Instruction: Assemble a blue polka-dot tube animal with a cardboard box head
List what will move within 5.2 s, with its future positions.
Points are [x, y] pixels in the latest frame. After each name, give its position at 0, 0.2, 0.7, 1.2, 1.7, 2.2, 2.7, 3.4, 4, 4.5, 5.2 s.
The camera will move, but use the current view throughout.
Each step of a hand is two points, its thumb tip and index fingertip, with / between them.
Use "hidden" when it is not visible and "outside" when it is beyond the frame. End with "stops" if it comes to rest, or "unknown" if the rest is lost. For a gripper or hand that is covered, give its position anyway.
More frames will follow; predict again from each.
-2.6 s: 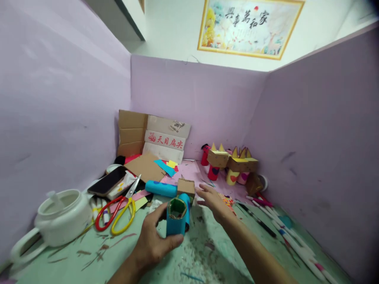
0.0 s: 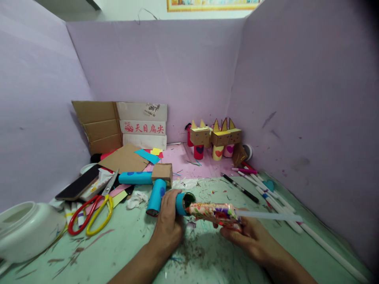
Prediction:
colorful patterned hot glue gun: [216, 213] [216, 212] [218, 211] [217, 209] [217, 208] [218, 214] [217, 214] [216, 213] [219, 217] [223, 203] [222, 203]
right hand: [219, 230]/[221, 234] [219, 228]/[221, 232] [219, 224]/[220, 228] [219, 221]/[225, 230] [218, 221]/[220, 226] [221, 228]/[216, 226] unknown

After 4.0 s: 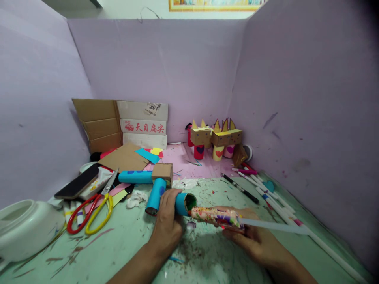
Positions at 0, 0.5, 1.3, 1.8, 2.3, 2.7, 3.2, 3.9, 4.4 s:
colorful patterned hot glue gun: [219, 217] [227, 203] [225, 203] [226, 203] [226, 207] [226, 213] [226, 215] [227, 209] [231, 208]
right hand: [224, 229]/[210, 214] [226, 217]/[220, 216] [224, 216]/[220, 219] [223, 217]/[221, 220] [224, 220]/[221, 222] [225, 225]/[216, 223] [225, 227]/[218, 226] [226, 221]/[222, 222] [227, 220]/[220, 218]

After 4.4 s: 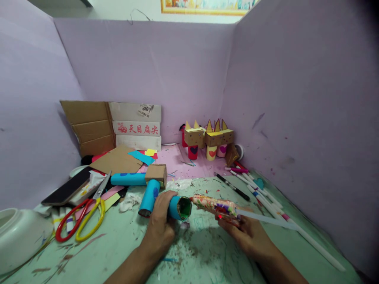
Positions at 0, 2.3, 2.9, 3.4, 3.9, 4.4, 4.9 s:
short blue paper tube: [179, 207] [106, 182] [100, 182] [153, 204] stops
blue polka-dot tube animal with cardboard box head: [149, 178] [138, 179] [149, 172] [203, 173] [198, 175] [200, 177] [196, 180]
colorful patterned hot glue gun: [217, 207] [195, 181] stops
left hand: [170, 216]/[177, 196] [115, 186]/[110, 178] [108, 188]/[108, 179] [155, 218]/[155, 198] [160, 218]/[156, 195] [157, 224]/[157, 193] [154, 222]/[159, 197]
right hand: [218, 219]/[212, 217] [147, 172]/[153, 176] [157, 166]/[171, 156] [217, 169]/[229, 152] [219, 169]/[212, 160] [220, 170]/[216, 164] [216, 171]/[212, 162]

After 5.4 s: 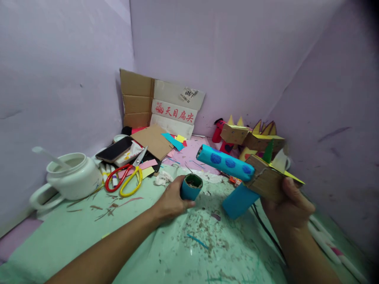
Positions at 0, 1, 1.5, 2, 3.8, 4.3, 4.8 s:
blue polka-dot tube animal with cardboard box head: [256, 175] [263, 171] [260, 171] [258, 172] hidden [242, 176] [241, 179]
left hand: [195, 204]/[193, 181] [195, 202]/[193, 184] [194, 201]/[193, 184] [196, 212]/[197, 187] [200, 204]/[189, 187] [200, 204]/[189, 184] [198, 201]/[189, 183]

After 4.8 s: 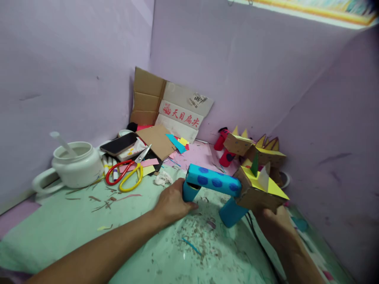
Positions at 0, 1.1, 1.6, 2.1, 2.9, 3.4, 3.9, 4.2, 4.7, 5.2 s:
short blue paper tube: [190, 191] [191, 192] [191, 194] [193, 194] [199, 195] [203, 196] [194, 197] [192, 194] [190, 190] [189, 190]
blue polka-dot tube animal with cardboard box head: [240, 189] hidden [248, 193] [244, 192] [236, 190] [242, 191] [252, 177] [242, 183] [231, 181] [225, 183]
left hand: [196, 205]/[188, 186] [194, 208]/[188, 188] [193, 212]/[188, 182] [191, 186]/[189, 154] [207, 179]/[212, 172] [206, 178]/[212, 173] [201, 179]/[210, 174] [196, 181]/[200, 164] [199, 205]/[195, 181] [198, 204]/[196, 187]

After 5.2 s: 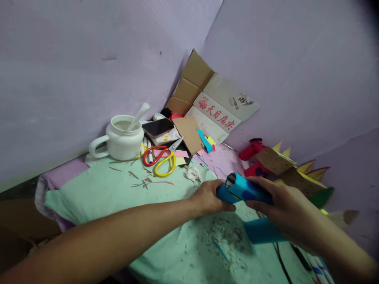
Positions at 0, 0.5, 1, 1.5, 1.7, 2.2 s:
blue polka-dot tube animal with cardboard box head: [278, 201] [283, 202] [285, 205] [287, 212] [283, 212] [272, 208]
left hand: [237, 212]/[233, 193] [237, 211]/[233, 195] [237, 210]/[234, 195] [235, 208]/[233, 194] [234, 206]/[229, 192] [230, 213]/[225, 192]
right hand: [250, 200]/[243, 183] [247, 200]/[241, 183] [248, 199]/[242, 182] [308, 208]/[309, 181] outside/[368, 267] [266, 237]/[270, 218]

